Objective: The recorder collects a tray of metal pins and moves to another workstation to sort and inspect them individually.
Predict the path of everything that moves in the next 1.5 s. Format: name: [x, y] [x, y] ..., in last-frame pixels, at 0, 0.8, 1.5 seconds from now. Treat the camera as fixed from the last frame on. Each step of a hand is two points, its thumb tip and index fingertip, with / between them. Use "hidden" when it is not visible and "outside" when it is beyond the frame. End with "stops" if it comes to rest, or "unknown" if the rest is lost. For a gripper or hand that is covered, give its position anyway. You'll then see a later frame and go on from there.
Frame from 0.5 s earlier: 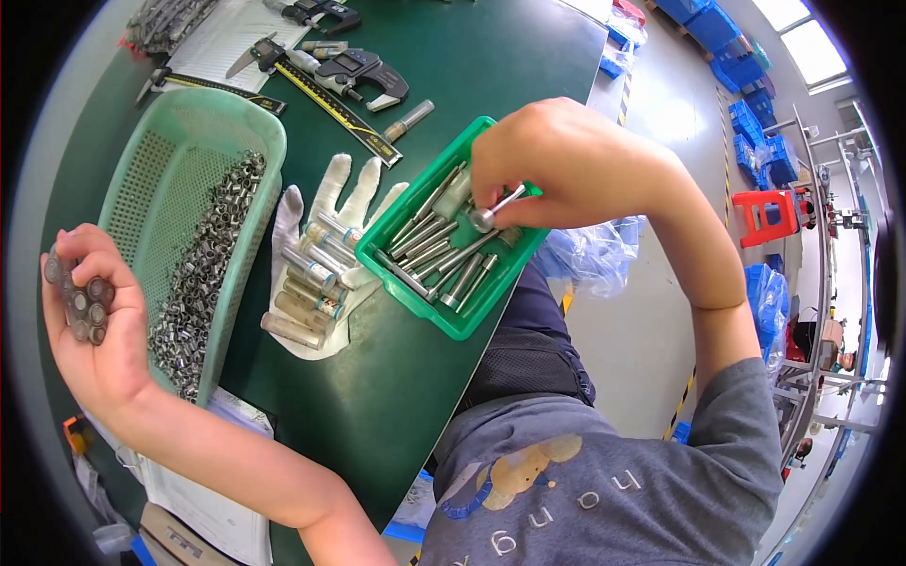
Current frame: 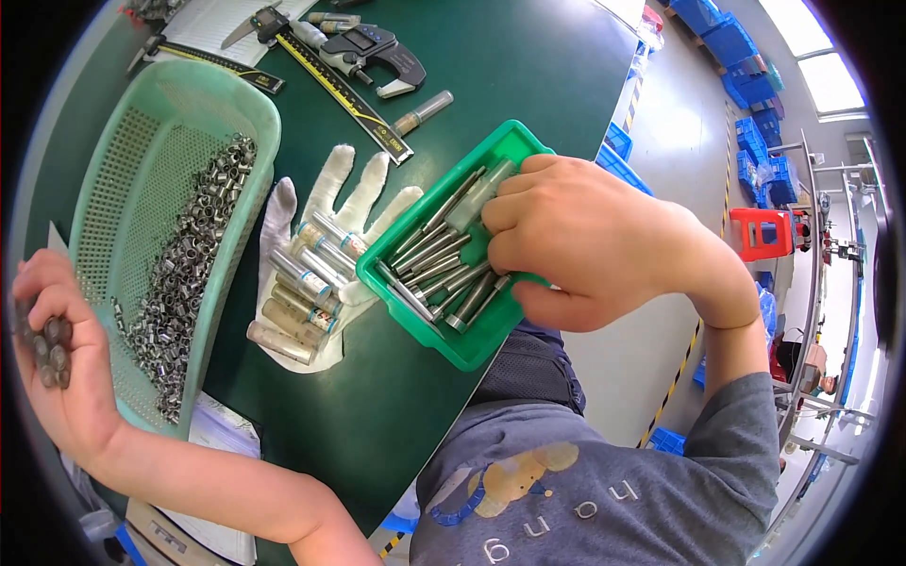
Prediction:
bunch of small plastic tubes: [47, 344] [39, 346] [44, 364]
steel pin with small head: [471, 301] [464, 315] [519, 292]
right hand: [529, 289]/[550, 261] [496, 323]/[501, 296] [573, 292]/[596, 280]

